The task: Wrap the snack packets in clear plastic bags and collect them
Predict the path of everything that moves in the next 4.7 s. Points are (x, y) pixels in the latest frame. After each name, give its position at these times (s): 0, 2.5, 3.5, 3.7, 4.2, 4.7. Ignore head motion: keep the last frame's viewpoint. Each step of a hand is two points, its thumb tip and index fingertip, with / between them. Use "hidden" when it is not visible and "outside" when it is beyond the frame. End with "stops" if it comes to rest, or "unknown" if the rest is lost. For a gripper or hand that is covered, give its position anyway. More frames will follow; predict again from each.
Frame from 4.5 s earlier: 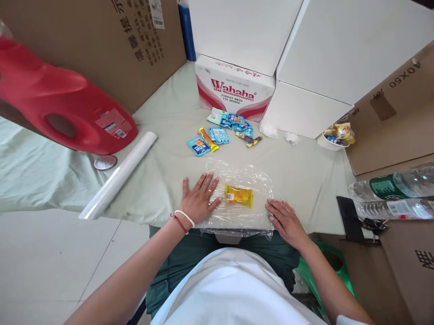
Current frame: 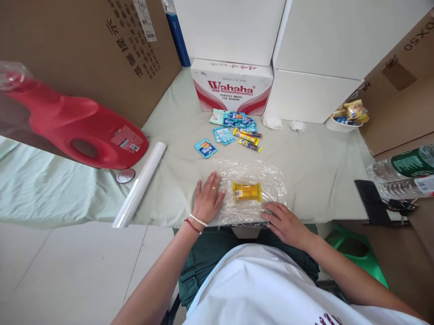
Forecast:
yellow rectangular snack packet: (247, 191) (247, 185) (251, 189) (251, 189) (238, 181) (238, 178)
clear plastic wrap sheet: (248, 194) (255, 186) (256, 191) (256, 191) (237, 181) (239, 178)
left hand: (222, 190)/(222, 175) (243, 188)/(242, 185) (250, 204)/(250, 185) (249, 204)/(250, 185) (246, 212)/(250, 195) (217, 217)/(220, 218)

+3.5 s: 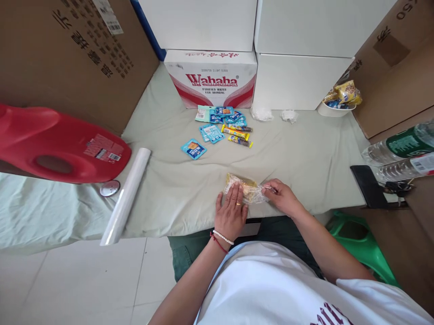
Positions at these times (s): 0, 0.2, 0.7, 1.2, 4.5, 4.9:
yellow rectangular snack packet: (244, 189) (245, 189) (230, 182) (230, 178) (345, 80) (349, 75)
clear plastic wrap sheet: (249, 190) (249, 191) (229, 182) (230, 179) (345, 80) (349, 75)
left hand: (245, 204)/(243, 185) (245, 204)/(243, 184) (243, 212)/(245, 194) (211, 222)/(216, 222) (225, 191)/(225, 182) (224, 192)/(226, 183)
right hand: (261, 189)/(262, 191) (262, 190)/(265, 190) (232, 182)/(232, 182) (236, 182)/(234, 181) (356, 75)/(363, 72) unknown

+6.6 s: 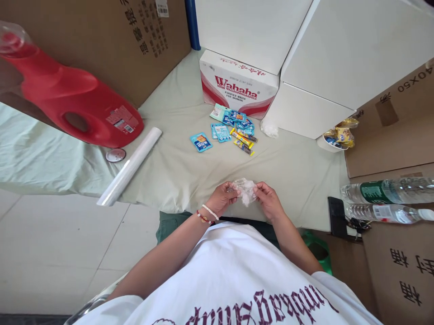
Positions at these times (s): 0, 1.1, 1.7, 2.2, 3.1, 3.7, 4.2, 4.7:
clear plastic wrap sheet: (245, 190) (246, 197) (236, 194) (240, 191) (232, 179) (239, 181) (241, 181) (240, 188)
left hand: (243, 191)/(234, 189) (246, 195)/(243, 195) (226, 180)/(227, 191) (224, 178)/(229, 184) (202, 178)/(192, 177) (227, 165)/(222, 167) (224, 167)/(216, 159) (228, 174)/(221, 158)
right hand: (253, 188)/(255, 191) (260, 182)/(263, 187) (252, 187)/(252, 189) (270, 179)/(273, 182) (262, 179)/(264, 182) (261, 180)/(263, 183) (268, 179)/(267, 181) (245, 169)/(240, 162)

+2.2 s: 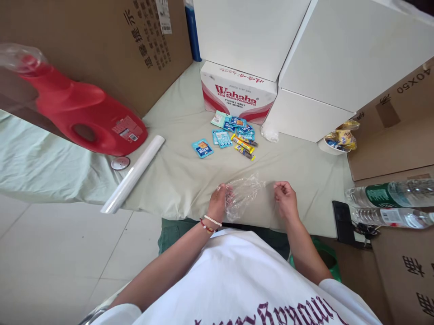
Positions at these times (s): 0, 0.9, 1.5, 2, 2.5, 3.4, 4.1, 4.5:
clear plastic wrap sheet: (241, 196) (233, 184) (241, 186) (243, 186) (242, 193) (240, 189) (250, 188) (247, 188)
left hand: (226, 183)/(231, 189) (204, 183)/(195, 183) (228, 170)/(224, 172) (225, 172)/(218, 164) (230, 179)/(222, 163) (213, 175)/(215, 168) (235, 180)/(239, 169) (235, 182)/(233, 167)
right hand: (272, 184)/(275, 187) (264, 183)/(266, 187) (263, 184)/(265, 188) (270, 183)/(269, 186) (246, 173)/(241, 167) (266, 174)/(267, 178) (267, 175)/(268, 171) (286, 169)/(284, 174)

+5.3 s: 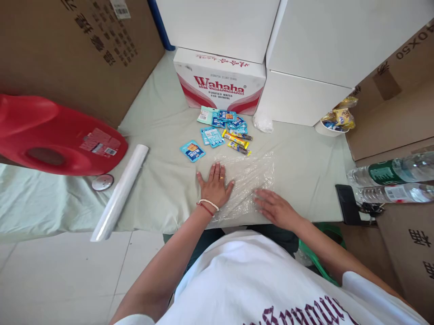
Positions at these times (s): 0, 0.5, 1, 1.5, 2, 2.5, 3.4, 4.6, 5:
orange and yellow snack stick: (235, 139) (235, 139) (235, 139) (235, 139) (231, 139) (240, 143) (300, 148) (246, 184) (235, 190)
brown and yellow snack stick: (239, 148) (239, 148) (239, 148) (239, 148) (239, 148) (243, 146) (286, 157) (247, 185) (233, 185)
brown and yellow snack stick: (241, 135) (241, 135) (241, 135) (241, 135) (241, 139) (241, 141) (300, 146) (246, 182) (232, 183)
left hand: (233, 181)/(225, 165) (231, 180)/(224, 165) (229, 189)/(226, 172) stops
right hand: (263, 211)/(254, 202) (285, 203)/(282, 199) (276, 206)/(274, 199) (254, 142)/(251, 144) (237, 138)/(241, 132) (245, 152)/(246, 144) (294, 152)/(299, 149) (254, 187)/(247, 181) (239, 193)/(231, 180)

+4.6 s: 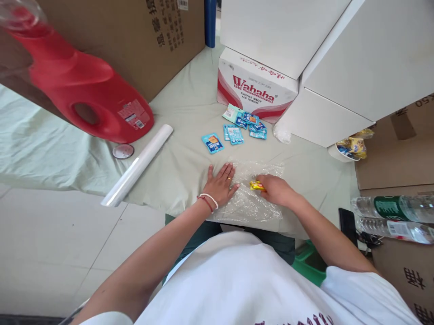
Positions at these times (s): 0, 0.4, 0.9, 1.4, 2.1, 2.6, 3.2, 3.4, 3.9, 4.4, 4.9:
clear plastic wrap sheet: (252, 193) (252, 193) (252, 193) (252, 193) (252, 193) (250, 187) (254, 180) (254, 180) (248, 178) (254, 178) (249, 177)
orange and yellow snack stick: (257, 186) (245, 189) (243, 187) (245, 192) (249, 190) stops
brown and yellow snack stick: (258, 187) (244, 185) (242, 184) (246, 186) (253, 185) (255, 184) (253, 182) stops
brown and yellow snack stick: (257, 184) (243, 182) (241, 181) (246, 182) (256, 179) (257, 178) (254, 177) stops
left hand: (239, 184)/(237, 168) (236, 182)/(237, 167) (235, 183)/(237, 168) (236, 182)/(238, 167) (233, 179)/(235, 165) (219, 180)/(233, 171) (233, 178)/(238, 180) (241, 178)/(236, 169) (208, 173)/(208, 167) (233, 175)/(233, 173) (248, 213)/(260, 206)
right hand: (264, 190)/(258, 184) (248, 193)/(243, 178) (242, 190)/(242, 177) (245, 197)/(245, 179) (260, 213)/(259, 195) (270, 188)/(263, 188) (262, 179)/(262, 183) (262, 178)/(261, 183) (261, 178)/(260, 183) (270, 184)/(268, 185) (270, 185)/(270, 188)

